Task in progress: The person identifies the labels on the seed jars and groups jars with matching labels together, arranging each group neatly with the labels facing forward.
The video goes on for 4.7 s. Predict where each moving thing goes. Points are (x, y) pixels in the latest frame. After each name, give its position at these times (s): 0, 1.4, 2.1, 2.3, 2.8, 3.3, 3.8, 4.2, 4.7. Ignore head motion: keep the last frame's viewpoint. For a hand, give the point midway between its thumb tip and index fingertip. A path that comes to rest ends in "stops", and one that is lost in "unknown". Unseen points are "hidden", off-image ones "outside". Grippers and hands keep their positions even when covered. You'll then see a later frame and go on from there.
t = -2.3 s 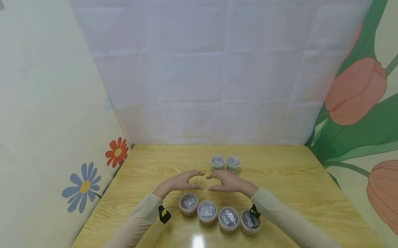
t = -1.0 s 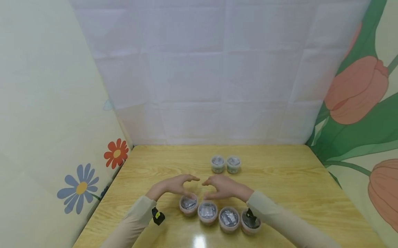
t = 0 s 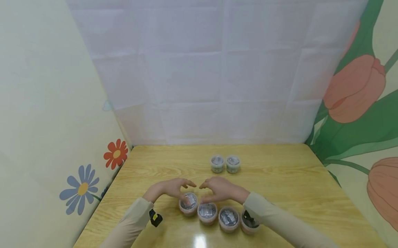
seed jar with red label: (188, 203) (189, 203) (189, 203) (189, 203) (190, 200) (190, 194) (192, 189) (195, 186) (199, 182)
left hand: (186, 194) (183, 205) (182, 205) (183, 205) (183, 203) (184, 197) (186, 192) (189, 187) (193, 183)

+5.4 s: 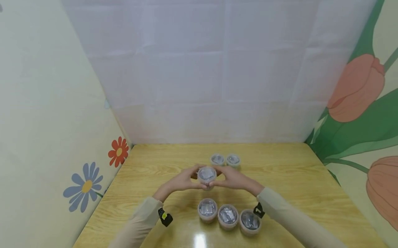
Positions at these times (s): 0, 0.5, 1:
left hand: (200, 176) (202, 173) (206, 170)
right hand: (202, 176) (206, 174) (211, 170)

